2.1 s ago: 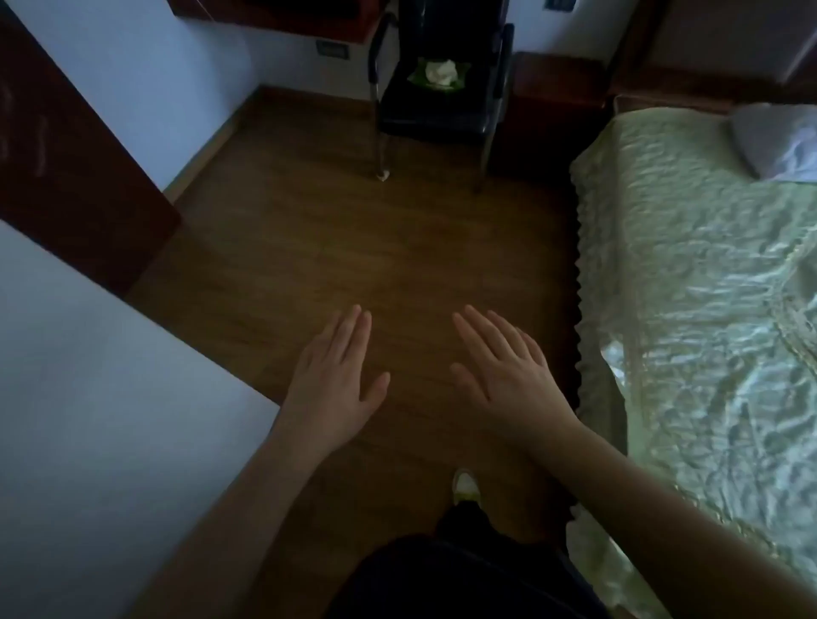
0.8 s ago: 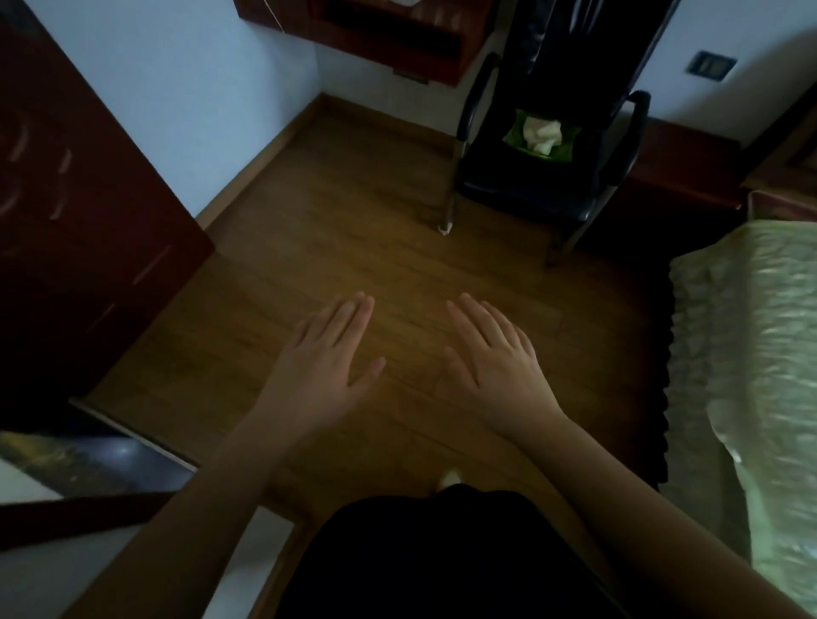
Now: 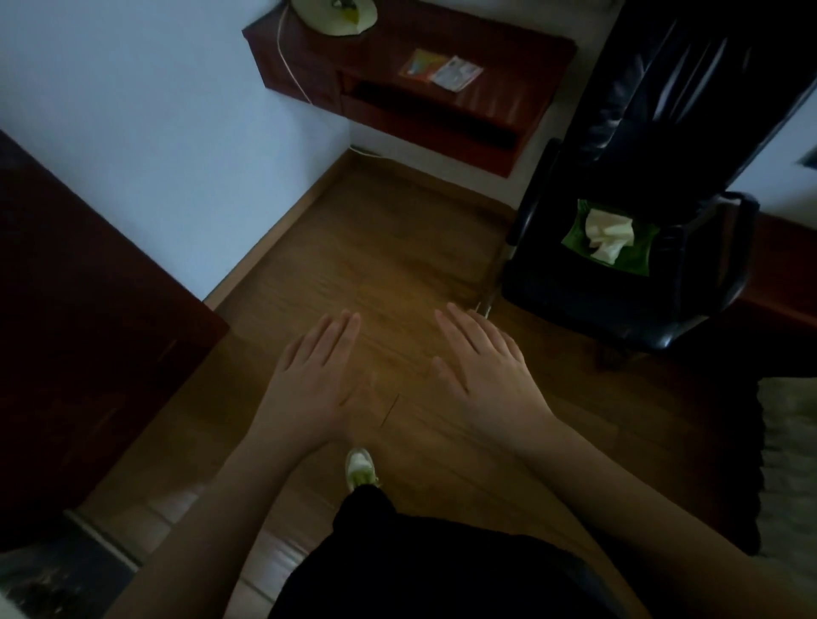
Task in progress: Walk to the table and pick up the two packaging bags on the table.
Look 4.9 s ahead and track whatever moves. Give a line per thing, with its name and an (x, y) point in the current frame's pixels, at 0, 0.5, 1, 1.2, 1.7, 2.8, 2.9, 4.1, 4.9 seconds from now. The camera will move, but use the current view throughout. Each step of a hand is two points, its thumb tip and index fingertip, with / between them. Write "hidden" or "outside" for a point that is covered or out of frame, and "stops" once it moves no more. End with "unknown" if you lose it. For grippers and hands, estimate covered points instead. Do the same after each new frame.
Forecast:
orange packaging bag: (424, 65) (424, 65) (424, 65) (424, 65) (424, 65) (424, 65) (424, 65) (428, 67) (433, 31)
white printed packaging bag: (456, 74) (456, 74) (456, 74) (456, 74) (456, 74) (456, 74) (456, 74) (461, 60) (474, 37)
left hand: (371, 374)/(355, 316) (311, 182)/(310, 157) (362, 111)/(356, 88) (390, 55)/(381, 52) (414, 27)/(409, 14) (424, 61)/(415, 55) (425, 63)/(411, 56) (427, 59)/(416, 58) (435, 19)/(438, 22)
right hand: (433, 355)/(438, 304) (359, 190)/(375, 154) (398, 92)/(413, 68) (412, 62)/(423, 41) (433, 34)/(445, 22) (465, 58)/(479, 55) (465, 60)/(481, 55) (471, 57)/(472, 60) (487, 33)/(481, 41)

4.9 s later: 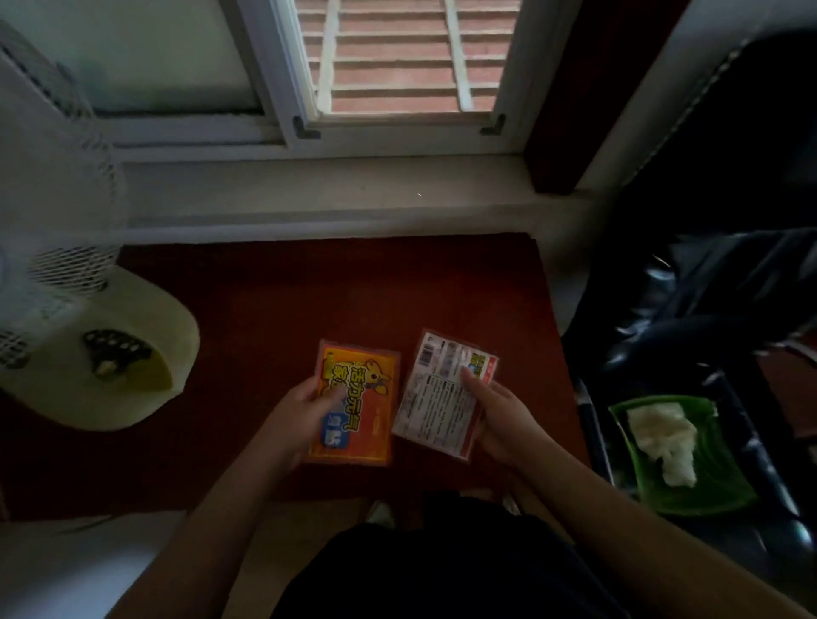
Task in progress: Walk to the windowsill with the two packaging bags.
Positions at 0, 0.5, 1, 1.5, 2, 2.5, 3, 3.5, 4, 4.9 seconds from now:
orange packaging bag: (354, 403) (429, 443) outside outside outside hidden hidden hidden hidden hidden
white printed packaging bag: (444, 394) (530, 516) outside outside outside hidden hidden hidden hidden hidden
left hand: (348, 384)/(354, 381) (429, 418)/(440, 413) outside outside outside unknown
right hand: (462, 377)/(449, 380) (557, 507)/(548, 495) outside outside outside unknown

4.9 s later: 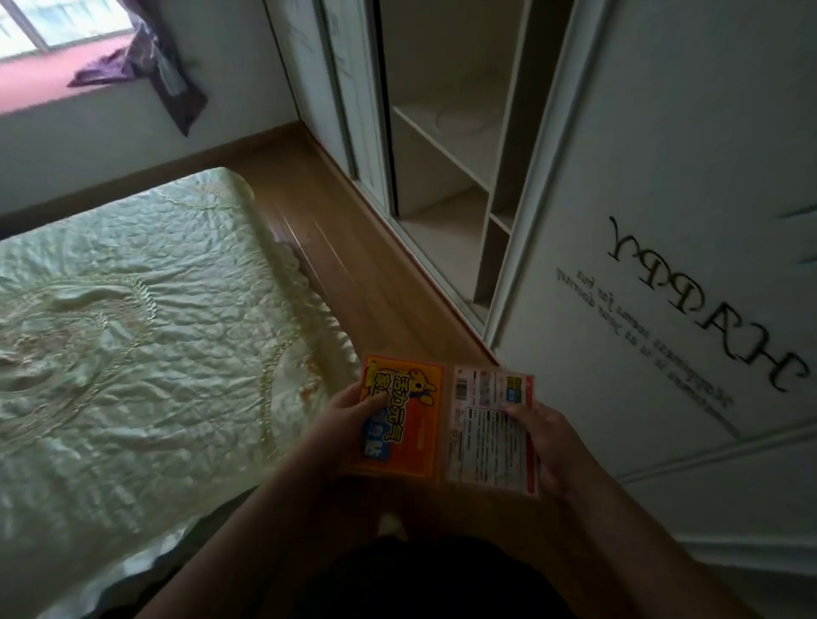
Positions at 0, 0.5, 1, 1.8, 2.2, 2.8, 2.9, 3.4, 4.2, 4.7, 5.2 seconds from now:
orange packaging bag: (400, 417) (329, 275) (325, 199) (304, 132) (274, 106) (259, 69) (254, 63) (206, 54) (160, 33) (118, 35) (51, 52)
white printed packaging bag: (492, 429) (400, 277) (385, 197) (348, 121) (315, 97) (294, 65) (288, 62) (241, 48) (190, 25) (143, 23) (75, 35)
left hand: (387, 398)/(393, 389) (320, 260)/(326, 258) (316, 187)/(321, 188) (296, 124)/(298, 127) (265, 98)/(269, 102) (252, 63)/(255, 67) (246, 57)/(248, 60) (198, 48)/(202, 53) (152, 28)/(155, 33) (109, 32)/(112, 35) (40, 49)/(45, 54)
right hand: (505, 402)/(490, 405) (408, 256)/(399, 260) (388, 180)/(383, 188) (349, 108)/(345, 114) (313, 85)/(312, 93) (293, 55)/(291, 62) (287, 52)/(285, 58) (236, 36)/(241, 49) (186, 18)/(187, 24) (137, 17)/(138, 24) (68, 28)/(69, 35)

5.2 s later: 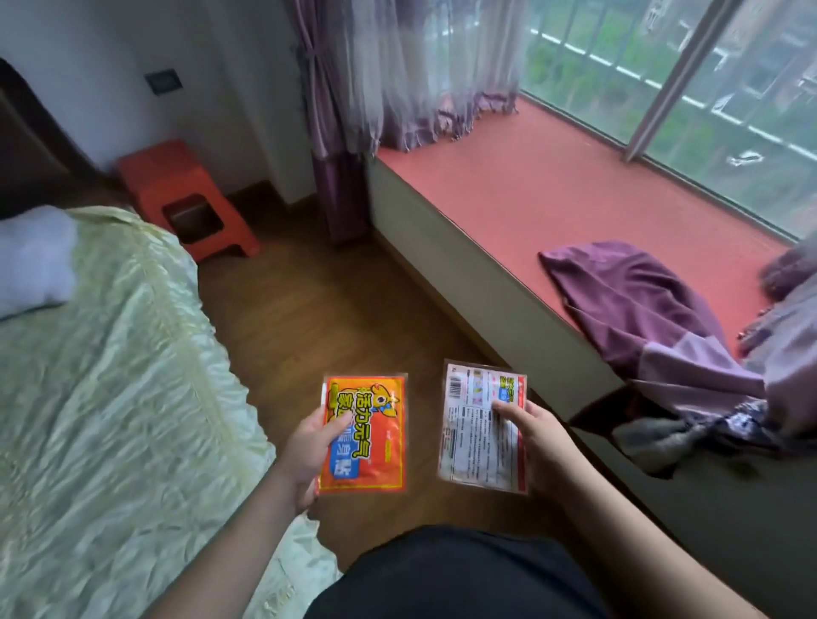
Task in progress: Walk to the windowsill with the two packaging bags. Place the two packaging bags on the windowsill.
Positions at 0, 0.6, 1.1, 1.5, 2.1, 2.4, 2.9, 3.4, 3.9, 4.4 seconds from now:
orange packaging bag: (364, 433) (344, 294) (323, 193) (299, 138) (349, 98) hidden hidden hidden hidden hidden
white printed packaging bag: (484, 428) (424, 284) (389, 177) (341, 140) (372, 105) (391, 87) (400, 92) (410, 138) (421, 163) (424, 169)
left hand: (352, 416)/(360, 415) (333, 279)/(338, 283) (310, 178)/(317, 185) (293, 121)/(300, 131) (360, 91)/(366, 94) (390, 79)/(395, 85) (402, 80)/(407, 86) (411, 130)/(412, 132) (418, 156)/(421, 156) (421, 161)/(421, 160)
right hand: (495, 404)/(484, 404) (431, 265)/(425, 270) (394, 161)/(390, 166) (349, 127)/(345, 132) (382, 96)/(381, 100) (400, 76)/(401, 81) (414, 92)/(412, 99) (423, 138)/(420, 141) (436, 166)/(435, 166) (439, 174)/(436, 176)

